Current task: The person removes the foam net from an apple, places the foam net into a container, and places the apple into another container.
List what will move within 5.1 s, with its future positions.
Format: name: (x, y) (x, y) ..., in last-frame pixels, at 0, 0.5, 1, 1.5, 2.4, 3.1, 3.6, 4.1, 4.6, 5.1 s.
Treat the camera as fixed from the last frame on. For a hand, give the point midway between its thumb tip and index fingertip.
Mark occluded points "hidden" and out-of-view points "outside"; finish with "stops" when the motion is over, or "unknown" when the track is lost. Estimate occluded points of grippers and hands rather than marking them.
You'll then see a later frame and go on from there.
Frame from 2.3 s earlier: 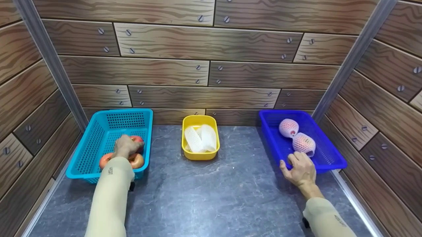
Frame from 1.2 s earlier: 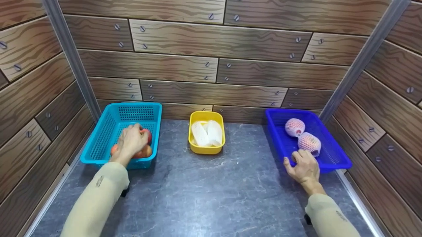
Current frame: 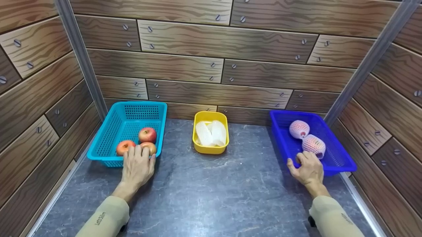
red-yellow apple: (315, 146) (315, 146) (315, 146) (315, 146) (312, 144) (310, 143) (312, 143) (317, 139) (312, 132) (296, 134)
white foam net: (314, 145) (314, 145) (314, 145) (314, 145) (310, 142) (308, 140) (311, 141) (315, 137) (311, 131) (294, 132)
right hand: (298, 163) (301, 154) (308, 141) (309, 139) (319, 147) (316, 148) (318, 146) (322, 142) (316, 136) (299, 137)

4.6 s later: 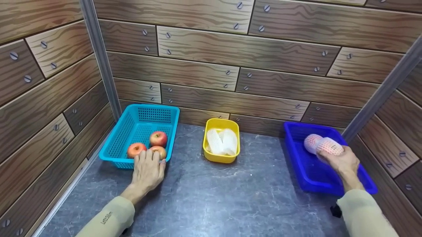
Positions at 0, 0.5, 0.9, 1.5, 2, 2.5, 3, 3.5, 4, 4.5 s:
red-yellow apple: (330, 149) (313, 150) (291, 151) (261, 167) (244, 181) (234, 186) (232, 190) (232, 191) (234, 189) (234, 182)
white foam net: (329, 148) (311, 148) (288, 150) (258, 165) (242, 180) (231, 185) (230, 189) (229, 190) (231, 188) (231, 181)
left hand: (169, 162) (169, 162) (169, 162) (169, 161) (169, 161) (169, 162) (170, 162) (178, 163) (193, 166) (216, 176)
right hand: (333, 152) (315, 152) (292, 154) (264, 168) (249, 182) (239, 186) (237, 190) (237, 190) (239, 188) (239, 183)

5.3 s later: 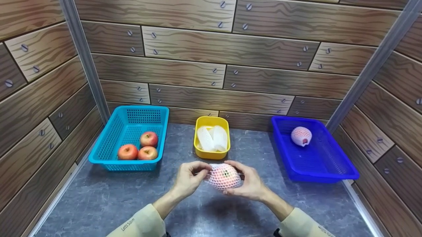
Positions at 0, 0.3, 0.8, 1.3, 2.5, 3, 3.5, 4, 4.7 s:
red-yellow apple: (225, 177) (223, 177) (224, 179) (221, 180) (210, 181) (207, 180) (203, 179) (198, 178) (193, 177)
white foam net: (223, 176) (221, 177) (223, 179) (223, 181) (220, 182) (219, 180) (224, 179) (228, 173) (226, 154)
left hand: (217, 172) (217, 175) (222, 182) (227, 183) (221, 184) (220, 184) (216, 182) (211, 180) (206, 179)
right hand: (230, 178) (230, 178) (231, 179) (230, 181) (229, 183) (232, 181) (237, 177) (242, 171) (241, 155)

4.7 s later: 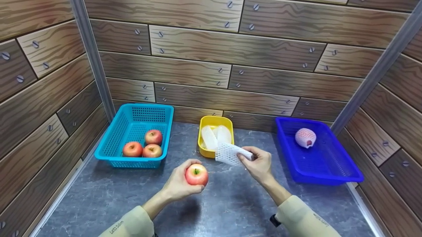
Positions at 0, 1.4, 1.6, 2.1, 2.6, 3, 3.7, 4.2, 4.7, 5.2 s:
red-yellow apple: (196, 175) (190, 175) (190, 175) (188, 175) (187, 178) (187, 178) (189, 177) (189, 174) (187, 166) (184, 160)
white foam net: (230, 153) (226, 122) (225, 117) (214, 121) (213, 130) (212, 132) (216, 130) stops
left hand: (209, 177) (202, 177) (202, 176) (200, 176) (199, 178) (199, 179) (200, 178) (201, 175) (200, 168) (197, 161)
right hand: (245, 154) (237, 127) (235, 123) (224, 126) (221, 138) (218, 142) (217, 137) (224, 138) (231, 148) (251, 154)

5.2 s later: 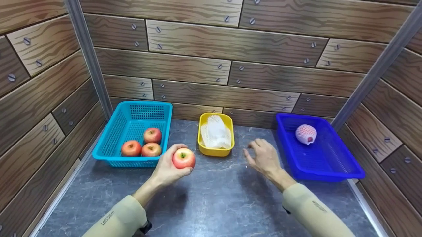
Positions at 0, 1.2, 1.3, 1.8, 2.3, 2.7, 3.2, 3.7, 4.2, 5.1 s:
red-yellow apple: (184, 159) (161, 139) (159, 138) (146, 127) (133, 121) (129, 124) (134, 131) (136, 135) stops
left hand: (197, 160) (174, 140) (172, 139) (157, 128) (144, 122) (140, 125) (144, 132) (145, 137) (145, 139) (156, 131)
right hand: (252, 152) (306, 168) stops

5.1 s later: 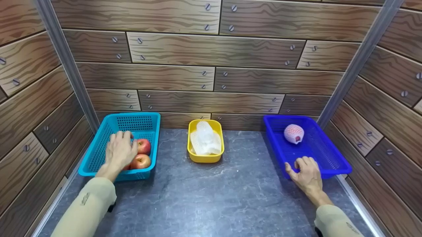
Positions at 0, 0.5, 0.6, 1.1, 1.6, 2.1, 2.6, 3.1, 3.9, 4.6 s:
left hand: (144, 142) (151, 159) (151, 163) (151, 170) stops
right hand: (296, 168) (296, 168) (297, 168) (296, 168) (296, 168) (296, 160) (299, 138) (301, 125) (305, 127) (304, 132)

